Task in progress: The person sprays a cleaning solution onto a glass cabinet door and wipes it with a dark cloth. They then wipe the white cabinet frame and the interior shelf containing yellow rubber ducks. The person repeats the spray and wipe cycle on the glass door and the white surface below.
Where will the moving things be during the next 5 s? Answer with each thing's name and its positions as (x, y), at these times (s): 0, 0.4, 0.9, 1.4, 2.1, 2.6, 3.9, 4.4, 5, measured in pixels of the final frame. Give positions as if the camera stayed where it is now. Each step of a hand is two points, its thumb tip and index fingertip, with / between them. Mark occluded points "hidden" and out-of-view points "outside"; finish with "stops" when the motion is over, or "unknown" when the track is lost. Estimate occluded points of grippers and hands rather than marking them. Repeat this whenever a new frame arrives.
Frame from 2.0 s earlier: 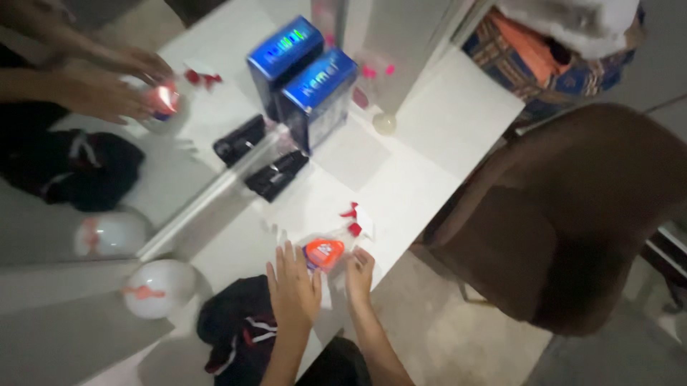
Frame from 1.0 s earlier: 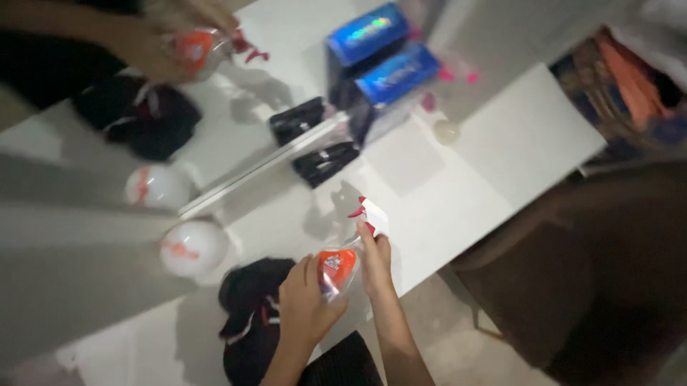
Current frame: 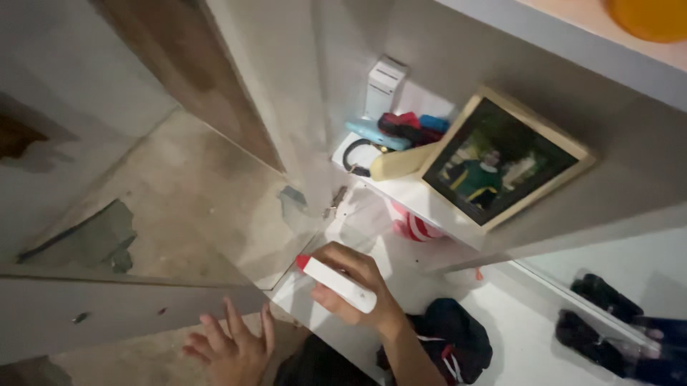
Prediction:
clear spray bottle with red and white trigger: (338, 289) (360, 289) (467, 328) (559, 383) outside (479, 317) stops
dark cloth with red and white stripes: (445, 343) (445, 343) (445, 343) (445, 343) (445, 343) (441, 351) (293, 235) (265, 241) (268, 237)
left hand: (264, 309)/(226, 301) (311, 294)/(288, 274) (418, 320)/(405, 282) (519, 371)/(522, 332) (530, 382)/(536, 346) (501, 350)/(503, 314) (226, 298)/(194, 281) (226, 335)/(196, 327) (241, 336)/(190, 317)
right hand: (320, 293)/(311, 268) (349, 282)/(344, 258) (468, 331)/(478, 312) (545, 370)/(578, 370) outside outside (249, 256)/(261, 222) (201, 294)/(211, 247) (206, 271)/(190, 266)

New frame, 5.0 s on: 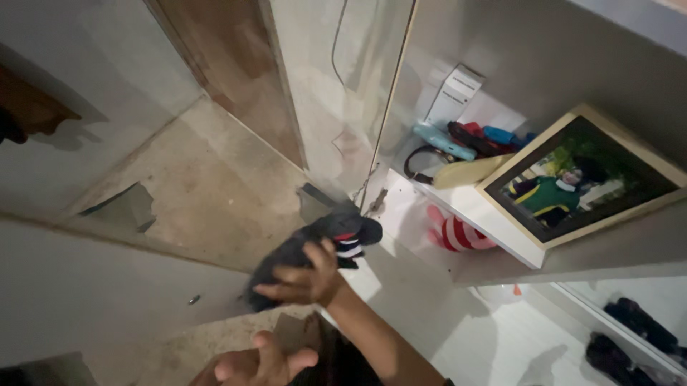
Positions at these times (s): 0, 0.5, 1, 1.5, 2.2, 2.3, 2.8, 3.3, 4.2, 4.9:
dark cloth with red and white stripes: (313, 252) (304, 262) (312, 258) (344, 230) (328, 267) (326, 273) (328, 279) (327, 272) (344, 251) (351, 244)
left hand: (301, 358)/(259, 334) (320, 346)/(275, 312) (327, 332)/(286, 300) (331, 321)/(295, 288) (335, 309)/(306, 273) (337, 309)/(309, 275) (340, 308)/(312, 276) (347, 311)/(327, 285) (351, 277)/(329, 250) (349, 284)/(327, 257)
right hand: (270, 284)/(260, 279) (275, 284)/(275, 270) (289, 273)/(288, 255) (334, 227)/(354, 203) (345, 234)/(355, 223) (347, 234)/(354, 225) (345, 238)/(354, 229) (338, 251)/(347, 240) (326, 257)/(344, 235) (330, 254)/(347, 233)

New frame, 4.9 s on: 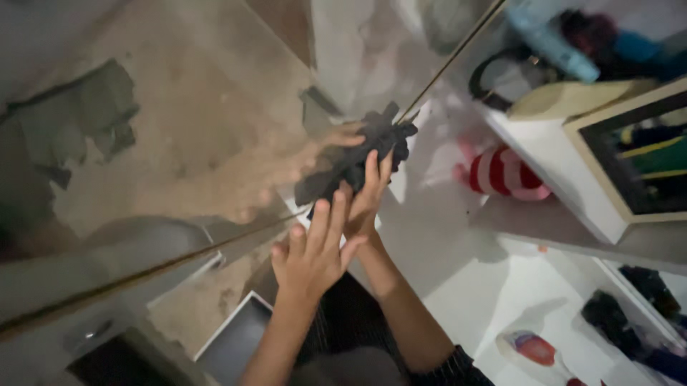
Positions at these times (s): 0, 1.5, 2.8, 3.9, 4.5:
clear spray bottle with red and white trigger: (539, 354) (539, 354) (461, 337) (427, 281) (498, 300)
dark cloth with red and white stripes: (365, 163) (391, 214) stops
left hand: (362, 230)/(339, 191) (503, 345)/(514, 307) (504, 360)/(491, 322) (428, 274)/(409, 236) (512, 309)/(513, 272)
right hand: (340, 180)/(369, 155) (482, 333)/(498, 325) (537, 366)/(546, 339) (467, 277)/(492, 255) (540, 311)/(572, 305)

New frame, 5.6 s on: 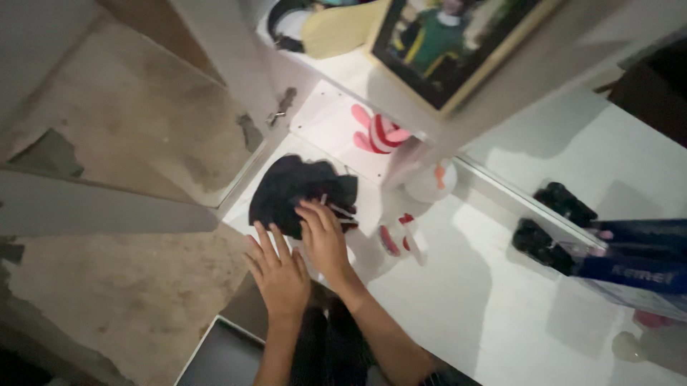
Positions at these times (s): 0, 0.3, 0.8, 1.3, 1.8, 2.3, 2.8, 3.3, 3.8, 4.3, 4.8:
dark cloth with red and white stripes: (301, 195) (297, 194) (239, 150) (251, 156) (253, 153) (263, 138) (273, 148) (255, 167) (267, 156) (268, 158) (267, 170)
left hand: (298, 251)/(273, 226) (255, 230)/(229, 207) (226, 210)/(203, 188) (223, 209)/(207, 186) (224, 203)/(205, 182) (221, 206)/(202, 185) (222, 208)/(205, 185) (224, 208)/(208, 185) (230, 207)/(216, 182) (235, 207)/(223, 182) (238, 207)/(226, 181)
right hand: (298, 228)/(298, 207) (263, 221)/(264, 178) (224, 162)/(230, 137) (233, 158)/(243, 144) (223, 157)/(251, 136) (235, 150)/(245, 136) (250, 153)/(260, 143) (245, 160)/(255, 140) (250, 157)/(255, 140) (247, 164)/(256, 148) (248, 169)/(255, 150)

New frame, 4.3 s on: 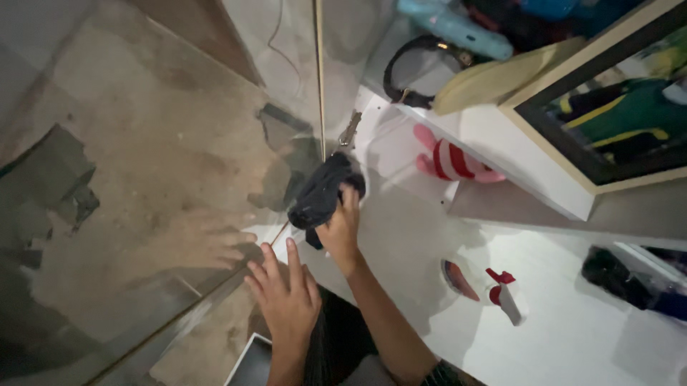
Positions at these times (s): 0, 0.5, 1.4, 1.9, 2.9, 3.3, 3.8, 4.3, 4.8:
dark cloth with red and white stripes: (325, 193) (325, 207) (313, 197) (315, 196) (327, 185) (325, 194) (329, 225) (371, 158) (374, 149)
left hand: (305, 272)/(291, 246) (309, 272)/(296, 246) (295, 280)/(277, 256) (305, 301)/(276, 285) (308, 284)/(285, 262) (317, 275)/(297, 249) (330, 252)/(312, 223) (340, 226)/(334, 195) (336, 206)/(329, 178)
right hand: (312, 214)/(321, 194) (313, 218)/(320, 196) (302, 225)/(321, 198) (299, 217)/(313, 202) (322, 177)/(325, 176) (324, 182)/(325, 171) (326, 218)/(333, 219) (344, 182)/(353, 171) (349, 166)/(361, 146)

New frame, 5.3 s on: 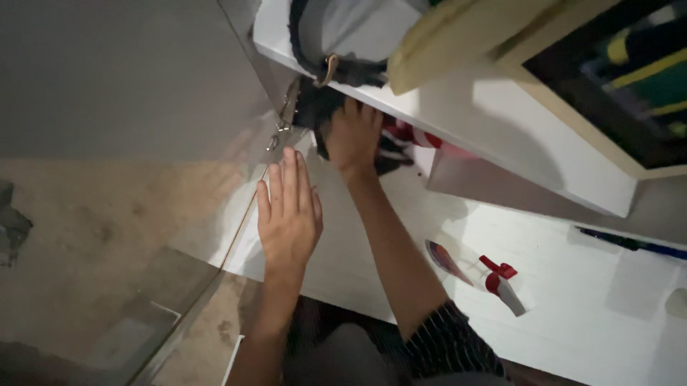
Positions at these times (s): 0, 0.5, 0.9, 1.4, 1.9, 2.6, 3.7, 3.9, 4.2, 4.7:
dark cloth with red and white stripes: (343, 123) (379, 162) (344, 136) (332, 122) (356, 144) (356, 144) (356, 148) (357, 152) (366, 180) (363, 180)
pink plush pig with red stripes: (429, 139) (490, 182) (454, 189) (429, 186) (450, 209) (543, 340) (493, 284) stops
left hand: (310, 187)/(296, 158) (308, 188)/(299, 153) (319, 179)/(310, 147) (322, 181)/(313, 147) (345, 222)/(341, 192) (405, 270)/(407, 234) (329, 227)/(323, 188) (322, 204)/(318, 164) (332, 189)/(334, 149) (319, 182)/(319, 144)
right hand: (329, 123)/(341, 111) (301, 119)/(316, 118) (336, 142)/(333, 120) (331, 123)/(333, 92) (409, 236)/(420, 227) (453, 283)/(489, 239) (325, 149)/(336, 105) (332, 121)/(357, 93) (367, 116)/(391, 105) (390, 103)/(412, 93)

